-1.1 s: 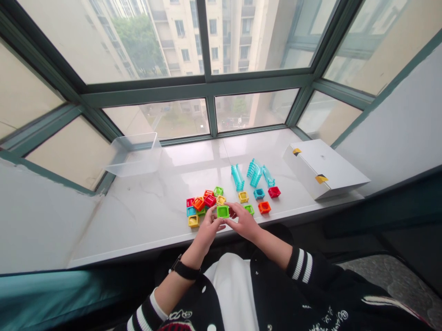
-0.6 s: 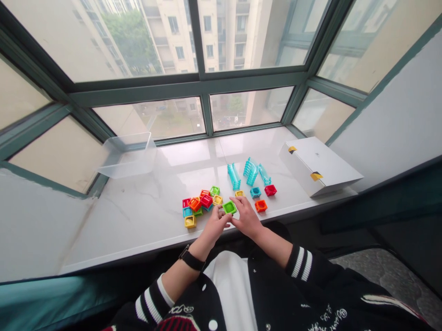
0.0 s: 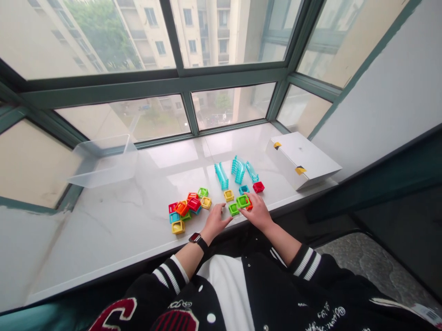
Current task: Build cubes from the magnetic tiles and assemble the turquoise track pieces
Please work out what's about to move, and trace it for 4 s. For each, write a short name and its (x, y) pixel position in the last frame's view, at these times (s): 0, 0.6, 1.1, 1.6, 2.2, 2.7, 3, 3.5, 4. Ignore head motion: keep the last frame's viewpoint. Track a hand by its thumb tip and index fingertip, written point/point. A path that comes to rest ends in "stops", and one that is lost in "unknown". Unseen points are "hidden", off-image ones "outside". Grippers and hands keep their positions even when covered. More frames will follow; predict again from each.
green magnetic cube: (242, 201) (237, 202) (234, 204) (234, 204) (234, 204) (234, 205) (234, 205) (234, 207) (231, 211)
right hand: (241, 207)/(243, 193) (236, 210)/(237, 197) (234, 211)/(235, 199) (234, 211)/(235, 200) (234, 211)/(236, 201) (234, 211)/(236, 202) (234, 211)/(237, 201) (233, 212)/(237, 197) (236, 211)/(237, 196)

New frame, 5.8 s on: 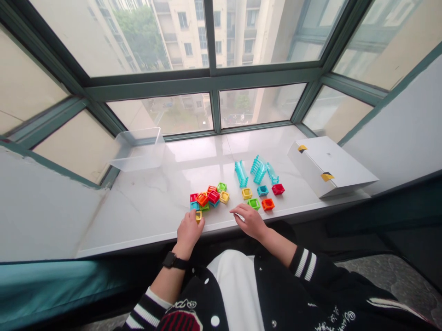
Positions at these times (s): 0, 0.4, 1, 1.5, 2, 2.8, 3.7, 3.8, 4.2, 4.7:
yellow magnetic cube: (198, 216) (202, 214) (222, 209) (226, 211) (234, 207) (266, 188) (248, 191) stops
left hand: (201, 217)/(196, 211) (204, 216)/(199, 207) (222, 218)/(215, 203) (227, 221)/(221, 205) (233, 216)/(229, 202) (244, 201)/(243, 188) stops
right hand: (236, 214)/(230, 214) (237, 216)/(231, 213) (226, 219)/(221, 204) (231, 215)/(227, 206) (238, 213)/(234, 199) (270, 193)/(269, 183) (253, 194)/(248, 185) stops

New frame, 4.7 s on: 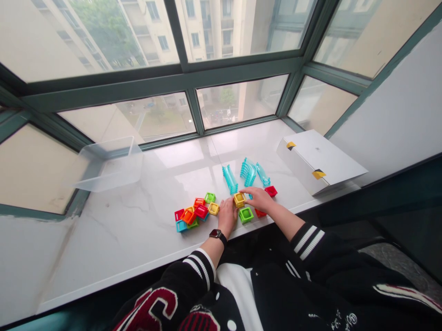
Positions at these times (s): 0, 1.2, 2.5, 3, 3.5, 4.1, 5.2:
red magnetic cube: (201, 211) (201, 211) (201, 211) (204, 226) (208, 222) (210, 218) (203, 233)
orange magnetic cube: (188, 216) (188, 216) (191, 229) stops
left hand: (236, 209)/(236, 197) (198, 227)/(193, 217) (196, 234)/(188, 224) (196, 234)/(188, 224) (196, 234)/(187, 224) (197, 228)/(189, 221) (200, 231)/(200, 219)
right hand: (244, 201)/(238, 192) (244, 198)/(239, 186) (214, 235)/(211, 218) (203, 236)/(204, 220) (205, 227)/(210, 223) (207, 223)/(209, 219) (212, 235)/(204, 221)

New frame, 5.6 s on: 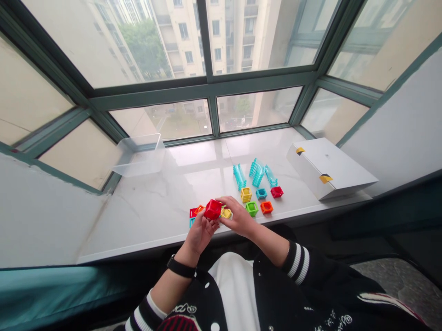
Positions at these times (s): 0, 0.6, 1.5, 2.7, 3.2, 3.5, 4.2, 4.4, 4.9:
red magnetic cube: (213, 210) (219, 213) (293, 187) (279, 187) stops
left hand: (206, 208)/(215, 206) (212, 209)/(222, 215) (209, 207)/(204, 196) (212, 200)/(211, 199) (212, 200)/(211, 199) (212, 200)/(212, 200) (212, 200)/(212, 200) (212, 200)/(212, 200) (208, 196)/(208, 193)
right hand: (220, 218)/(215, 201) (218, 225)/(214, 203) (285, 192)/(293, 182) (275, 193)/(280, 183) (274, 194)/(279, 184) (274, 194)/(279, 184) (274, 195)/(281, 184) (276, 199)/(285, 188) (286, 198)/(291, 194)

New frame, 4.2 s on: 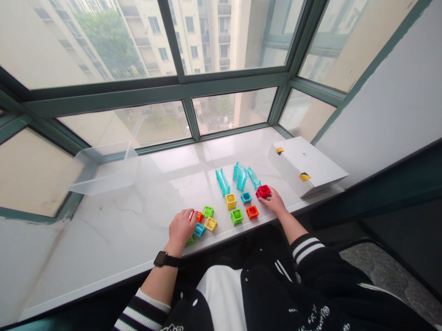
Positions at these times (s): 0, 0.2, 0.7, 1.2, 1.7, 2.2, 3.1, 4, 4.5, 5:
blue magnetic cube: (200, 230) (200, 230) (200, 230) (200, 230) (199, 231) (201, 230) (201, 236) (206, 215) (206, 219) (202, 221)
yellow magnetic cube: (211, 224) (211, 224) (211, 224) (211, 224) hidden hidden hidden (186, 228) (182, 225) (181, 228)
left hand: (195, 212)/(195, 212) (195, 212)/(195, 211) (189, 209)/(191, 205) (180, 233)/(175, 223) (187, 238)/(183, 222) (187, 239)/(182, 222) (188, 239)/(182, 222) (182, 233)/(180, 224) (180, 230)/(177, 220) (176, 238)/(169, 225)
right hand: (259, 198)/(265, 186) (262, 202)/(269, 190) (271, 201)/(275, 196) (227, 217)/(223, 213) (198, 238)/(200, 225) (201, 235)/(202, 226) (205, 242)/(198, 232) (208, 220)/(209, 212) (208, 225)/(209, 215) (205, 228)/(205, 217)

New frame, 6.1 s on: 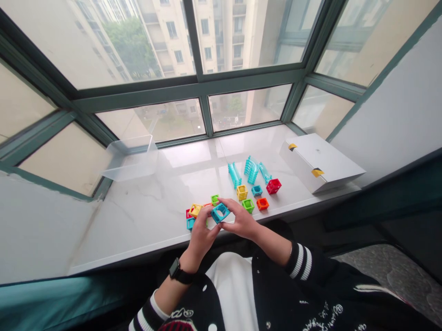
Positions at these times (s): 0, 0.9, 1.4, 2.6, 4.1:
blue magnetic cube: (220, 212) (269, 187) (259, 186) stops
left hand: (221, 221)/(217, 210) (231, 224)/(229, 209) (226, 230)/(233, 215) (225, 230)/(233, 215) (215, 221)/(219, 214)
right hand: (220, 224)/(216, 198) (264, 193)/(270, 178) (258, 192)/(260, 179) (256, 192)/(258, 180) (259, 195)/(264, 178)

